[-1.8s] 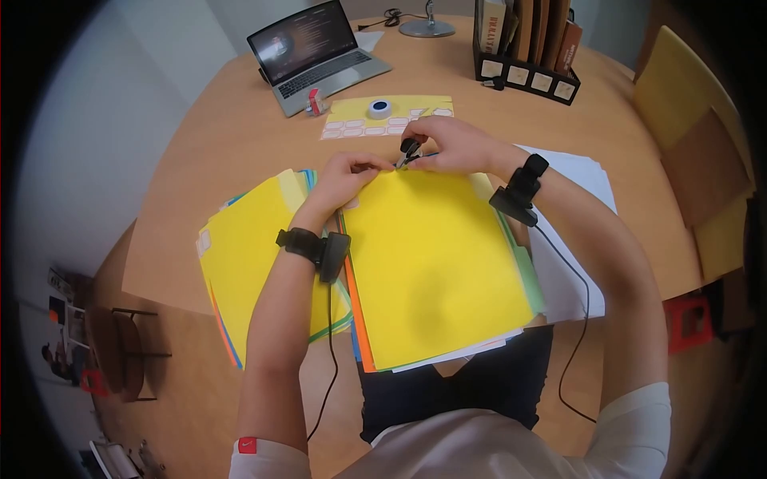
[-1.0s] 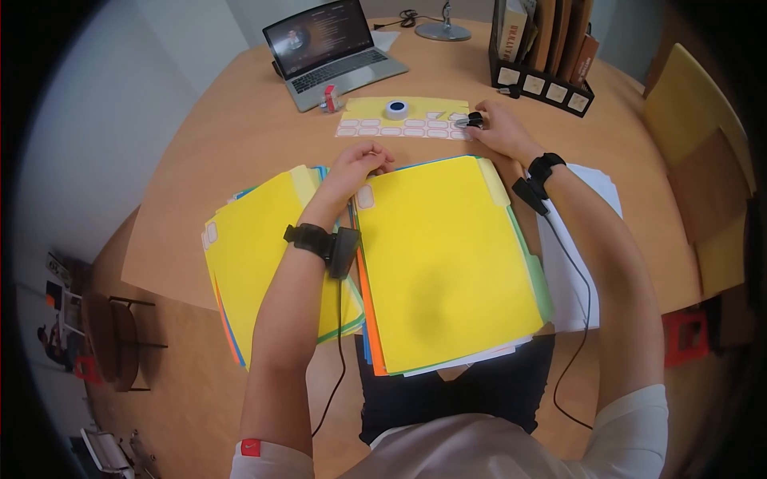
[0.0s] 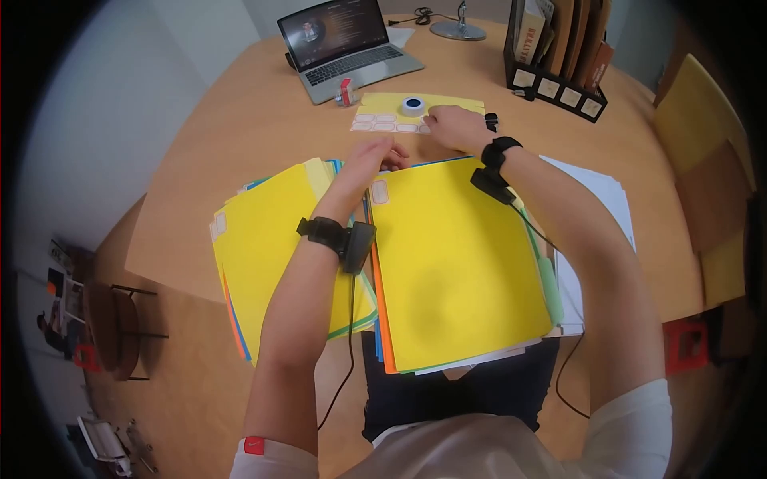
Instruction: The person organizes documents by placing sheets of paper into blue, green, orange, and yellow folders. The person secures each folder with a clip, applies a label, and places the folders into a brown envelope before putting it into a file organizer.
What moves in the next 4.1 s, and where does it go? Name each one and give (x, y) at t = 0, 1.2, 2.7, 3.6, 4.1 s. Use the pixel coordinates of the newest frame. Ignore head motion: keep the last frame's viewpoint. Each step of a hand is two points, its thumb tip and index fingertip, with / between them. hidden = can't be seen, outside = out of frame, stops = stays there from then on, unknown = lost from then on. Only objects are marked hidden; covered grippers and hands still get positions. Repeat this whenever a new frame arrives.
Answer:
yellow folder: (270, 249) (270, 249) (269, 239) (456, 259) (394, 260)
left hand: (389, 136)/(405, 157) (371, 121)/(403, 141) (202, 184)/(202, 184) (385, 141)/(390, 137) (355, 138)/(361, 152)
right hand: (428, 121)/(434, 122) (587, 140)/(587, 161) (580, 157)/(572, 173) (579, 157)/(572, 174) (591, 153)/(584, 175)

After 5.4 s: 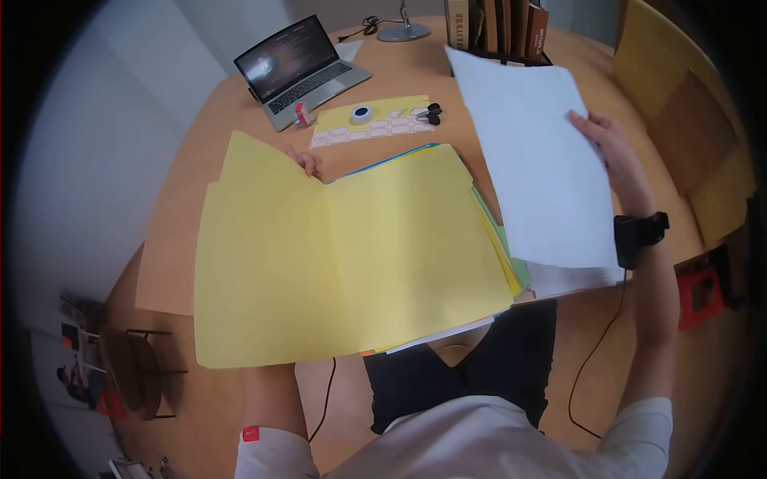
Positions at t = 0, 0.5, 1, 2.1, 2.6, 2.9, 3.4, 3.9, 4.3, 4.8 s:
black binder clip: (431, 114) (431, 114) (431, 114) (432, 115) (380, 153) (386, 144) (432, 119) stops
yellow folder: (348, 263) (303, 263) (353, 243) (418, 242) (419, 251) (417, 246) stops
white sheet of paper: (542, 168) (415, 233) (425, 247) hidden hidden hidden hidden hidden hidden hidden
left hand: (285, 146)/(306, 173) (300, 143)/(316, 169) (317, 145)/(335, 159) (340, 161)/(350, 174) (335, 155)/(350, 172) (333, 155)/(350, 172) (331, 152)/(351, 170) (328, 153)/(349, 171) (328, 151)/(351, 171) (323, 149)/(348, 168)
right hand: (574, 112)/(566, 117) (443, 181)/(453, 182) (442, 169)/(468, 178) (435, 125)/(439, 107) (393, 161)/(384, 143) (398, 149)/(389, 132) (437, 119)/(435, 104) (384, 129)/(401, 126) (376, 121)/(384, 122) (330, 195)/(335, 184)

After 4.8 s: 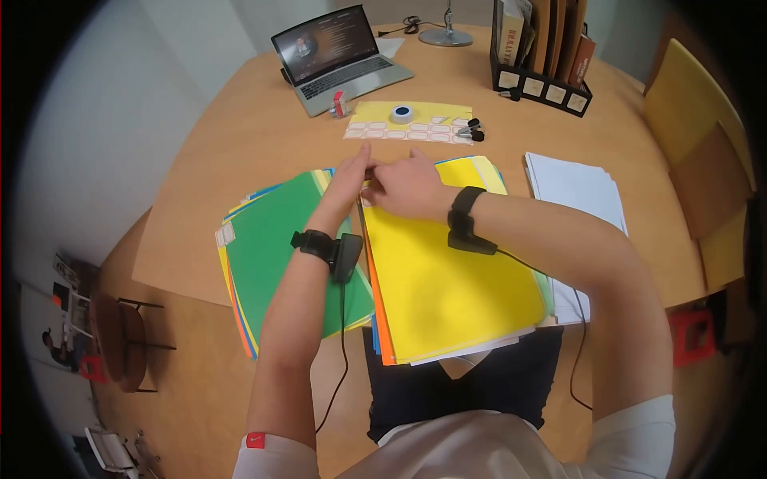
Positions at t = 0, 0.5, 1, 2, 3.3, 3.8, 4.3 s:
green folder: (268, 251) (268, 251) (268, 251) (260, 239) (430, 252) (377, 255) (380, 256)
white sheet of paper: (575, 210) (575, 210) (575, 210) (575, 210) (575, 210) (583, 242) (585, 235)
left hand: (364, 143)/(386, 167) (368, 144)/(389, 161) (348, 151)/(344, 141) (196, 193)/(195, 194) (354, 154)/(360, 159) (316, 161)/(323, 161) (316, 152)/(329, 155)
right hand: (368, 193)/(372, 181) (552, 124)/(549, 144) (579, 150)/(573, 167) (577, 150)/(570, 167) (575, 149)/(568, 166) (602, 197)/(617, 199) (614, 202)/(621, 206)

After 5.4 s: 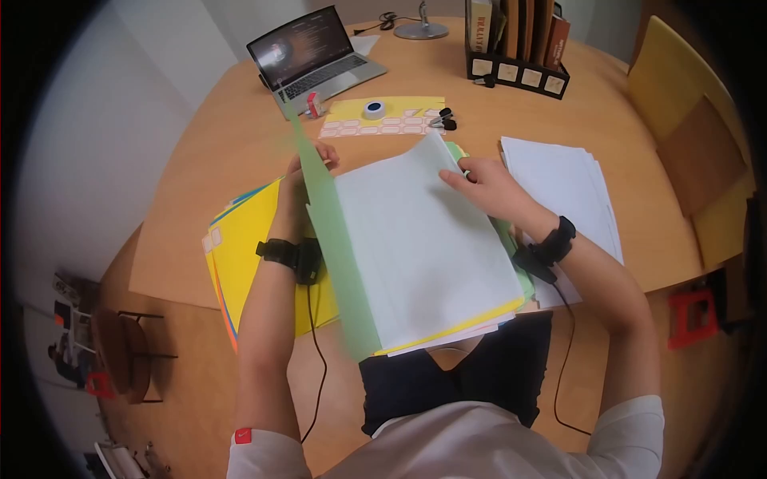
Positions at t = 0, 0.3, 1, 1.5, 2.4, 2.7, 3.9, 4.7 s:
black binder clip: (446, 120) (446, 120) (406, 143) (436, 115) (454, 114) stops
green folder: (336, 245) (429, 242) (427, 252) stops
yellow folder: (246, 257) (246, 257) (246, 257) (246, 257) (246, 257) (246, 257) (246, 257) (272, 259)
left hand: (319, 157)/(324, 155) (359, 181)/(361, 160) (342, 151)/(367, 167) (337, 149)/(364, 168) (333, 148)/(364, 168) (327, 146)/(362, 165) (339, 154)/(359, 160) (242, 222)/(229, 210)
right hand: (448, 179)/(463, 187) (472, 131)/(477, 121) (409, 155)/(407, 133) (429, 124)/(438, 107) (404, 128)/(420, 128) (407, 108)/(413, 114) (560, 131)/(558, 150) (551, 134)/(547, 154)

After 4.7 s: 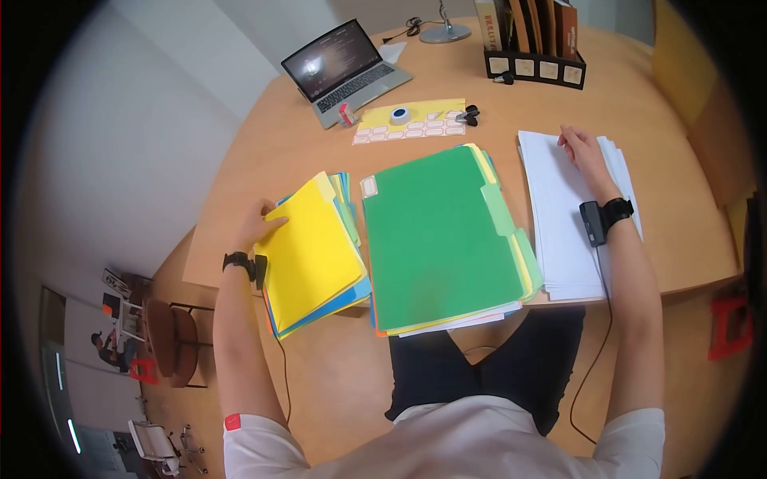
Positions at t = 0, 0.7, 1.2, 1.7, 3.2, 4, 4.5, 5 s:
yellow folder: (309, 251) (271, 214) (426, 240) (435, 235) (374, 239) (339, 238) (413, 229) (434, 241)
white sheet of paper: (567, 218) (567, 218) (567, 218) (567, 218) (592, 194) (439, 232) (477, 231) hidden
left hand: (286, 220)/(274, 210) (208, 182)/(213, 180) (370, 169)/(369, 167) (361, 151)/(360, 147) (317, 159)/(331, 154) (330, 156)/(341, 152) (367, 159)/(372, 144) (386, 178)/(395, 167)
right hand: (562, 125)/(561, 146) (561, 127)/(559, 146) (562, 128)/(559, 146) (561, 127)/(558, 146) (632, 155)/(634, 158) (474, 181)/(483, 180) (468, 182)/(485, 183) (469, 125)/(471, 104)

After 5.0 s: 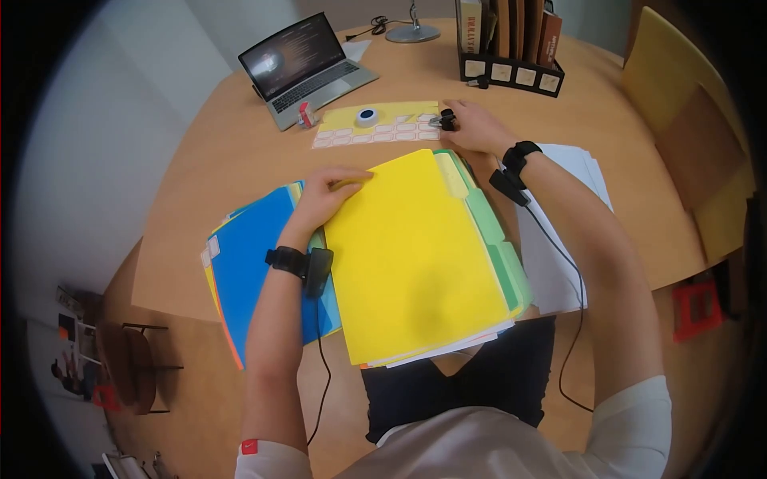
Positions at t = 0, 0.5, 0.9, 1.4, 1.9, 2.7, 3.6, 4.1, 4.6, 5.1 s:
black binder clip: (446, 121) (396, 147) (386, 151) (447, 117) stops
blue folder: (249, 263) (249, 263) (249, 263) (249, 263) (249, 263) (249, 263) (249, 263) (268, 272) (261, 270) (195, 262)
left hand: (356, 187)/(367, 174) (351, 185)/(366, 168) (348, 171)/(358, 165) (331, 157)/(350, 166) (325, 155)/(349, 166) (320, 154)/(345, 164) (312, 152)/(323, 152) (236, 253)/(222, 227) (211, 232)/(204, 231) (124, 226)/(125, 217)
right hand: (445, 130)/(448, 107) (403, 161)/(397, 138) (393, 164)/(389, 145) (441, 122)/(451, 106) (394, 134)/(413, 136) (329, 203)/(337, 193) (544, 138)/(540, 155) (541, 140)/(536, 155) stops

